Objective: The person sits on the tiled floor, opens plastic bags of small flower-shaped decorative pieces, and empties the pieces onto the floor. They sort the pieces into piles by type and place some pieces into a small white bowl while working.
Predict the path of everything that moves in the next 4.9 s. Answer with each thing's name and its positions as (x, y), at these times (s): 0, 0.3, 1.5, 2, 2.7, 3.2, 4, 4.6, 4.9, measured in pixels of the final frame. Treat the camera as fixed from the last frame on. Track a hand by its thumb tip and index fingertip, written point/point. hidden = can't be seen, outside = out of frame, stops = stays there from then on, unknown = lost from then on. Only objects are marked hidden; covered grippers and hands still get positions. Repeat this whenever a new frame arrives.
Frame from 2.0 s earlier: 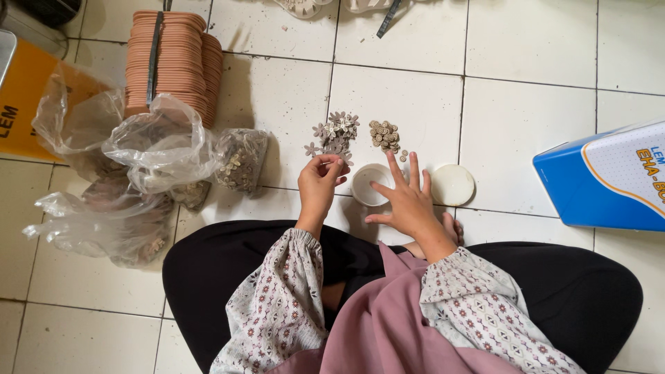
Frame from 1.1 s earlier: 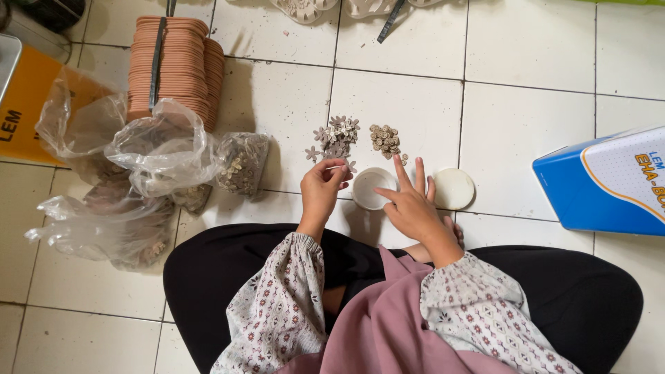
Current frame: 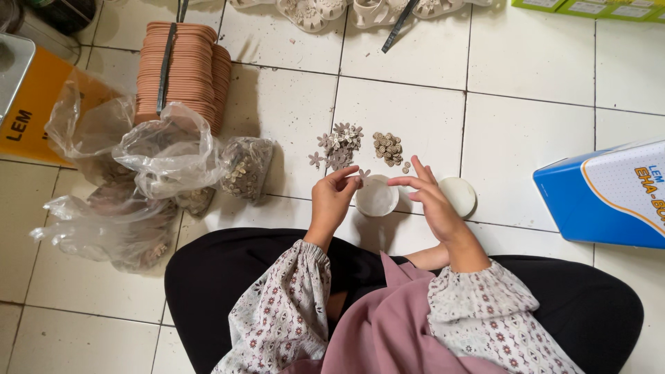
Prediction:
right hand: (413, 197)/(390, 185) (411, 200)/(389, 180) (389, 206)/(369, 181) (389, 206)/(368, 183) (438, 171)/(434, 145) (402, 186)/(405, 162) (404, 177)/(408, 151) (407, 172)/(411, 147) (410, 168)/(418, 142)

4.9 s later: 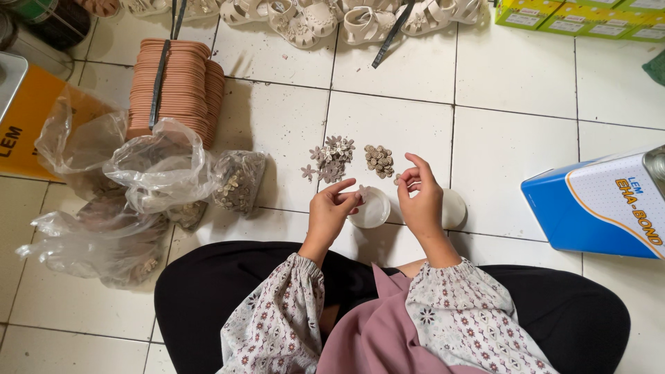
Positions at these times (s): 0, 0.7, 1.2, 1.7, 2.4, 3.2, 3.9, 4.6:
small round beige disc: (397, 182) (384, 191) (377, 191) (371, 195) (372, 193) hidden hidden hidden
right hand: (401, 181)/(407, 155) (385, 193)/(390, 167) (379, 194)/(386, 171) (374, 197)/(380, 175) (376, 197)/(380, 176) (378, 196)/(383, 173) (375, 196)/(378, 176) (372, 199)/(373, 180)

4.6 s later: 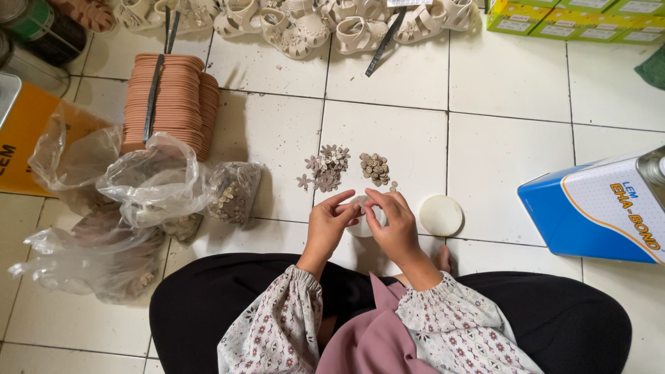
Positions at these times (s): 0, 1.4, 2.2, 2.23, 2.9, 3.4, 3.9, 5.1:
taupe flower cutout: (362, 208) (362, 205) (363, 201) (364, 201) (367, 203) (363, 204) (362, 207) (433, 140)
left hand: (356, 206)/(354, 193) (356, 205)/(354, 190) (356, 203)/(353, 187) (356, 203)/(354, 187) (360, 206)/(354, 186) (356, 206)/(347, 186) (360, 207)/(346, 184) (321, 186)/(317, 176)
right hand: (368, 208)/(368, 189) (377, 206)/(374, 183) (382, 194)/(379, 176) (382, 194)/(379, 176) (374, 198)/(380, 180) (370, 202)/(375, 183) (369, 205)/(375, 185) (439, 166)/(453, 153)

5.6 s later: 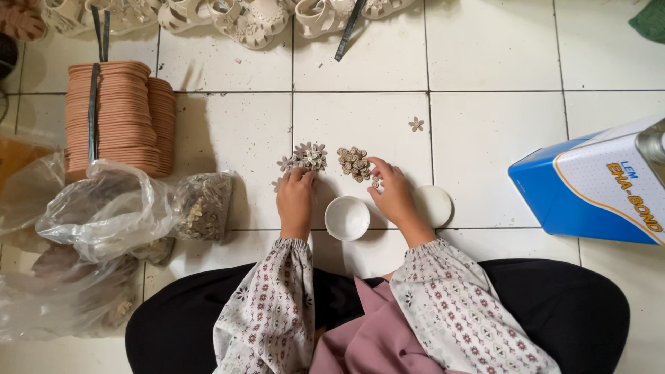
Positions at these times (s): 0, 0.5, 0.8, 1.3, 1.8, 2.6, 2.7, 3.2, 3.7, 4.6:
taupe flower cutout: hidden (305, 173) (311, 195) (320, 193) (315, 190) (341, 198) stops
left hand: (313, 180)/(314, 173) (307, 175)/(304, 168) (305, 200)/(306, 191) (316, 198)/(316, 189) (311, 195)/(313, 187) (332, 202)/(329, 186) stops
right hand: (370, 188)/(371, 157) (378, 183)/(375, 159) (381, 215)/(355, 206) (378, 228)/(345, 214) (392, 220)/(353, 206) (383, 221)/(340, 205) (381, 220)/(336, 203) (380, 217)/(338, 202) (378, 217)/(336, 203) (375, 184)/(379, 160)

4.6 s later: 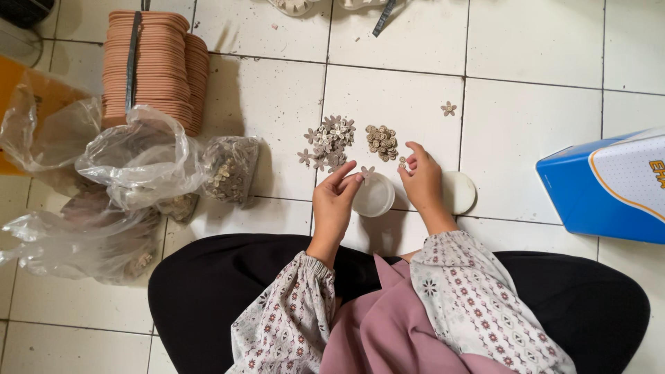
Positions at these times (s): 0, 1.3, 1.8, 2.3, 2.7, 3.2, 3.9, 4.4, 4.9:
taupe flower cutout: (367, 172) (368, 173) (364, 172) (361, 170) (361, 177) (361, 173) (432, 125) (443, 114) (443, 114)
small round beige disc: (402, 165) (373, 173) (369, 173) (361, 170) (361, 171) (361, 173) hidden hidden hidden
left hand: (359, 177)/(354, 162) (364, 177)/(357, 163) (362, 176)/(355, 162) (357, 174)/(350, 159) (362, 179)/(350, 159) (357, 173)/(348, 153) (340, 165)/(334, 153) (312, 155)/(323, 165) (335, 171)/(327, 166)
right hand: (399, 168)/(406, 144) (378, 177)/(376, 157) (389, 182)/(373, 161) (405, 175)/(401, 146) (392, 176)/(392, 147) (387, 173)/(385, 146) (446, 138)/(464, 124) (403, 155)/(407, 130) (399, 174)/(389, 163)

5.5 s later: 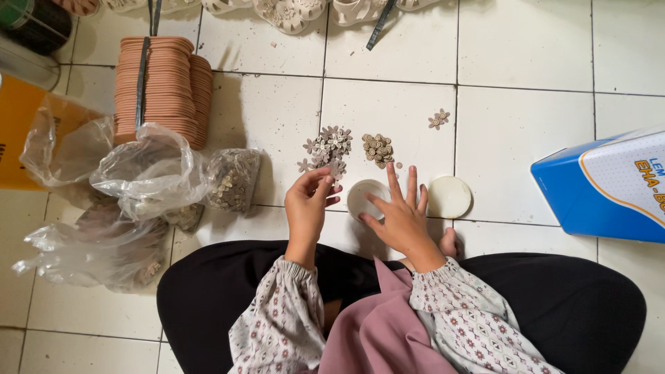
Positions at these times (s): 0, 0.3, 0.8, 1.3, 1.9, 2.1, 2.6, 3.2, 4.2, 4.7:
taupe flower cutout: (335, 172) (337, 194) (325, 206) (341, 200) (345, 189) (346, 190) (353, 194) (357, 193) stops
left hand: (329, 179)/(331, 173) (333, 195)/(332, 189) (317, 209)/(322, 199) (339, 197)/(341, 198) (341, 188)/(342, 184) (343, 187)/(344, 183) (350, 189)/(348, 178) stops
right hand: (361, 218)/(367, 199) (360, 219)/(365, 200) (362, 218)/(368, 201) (397, 198)/(376, 194) (386, 190)/(370, 185) (376, 192)/(372, 190) (407, 190)/(372, 182) (381, 199)/(359, 189) (401, 186)/(365, 189) (409, 175)/(408, 155)

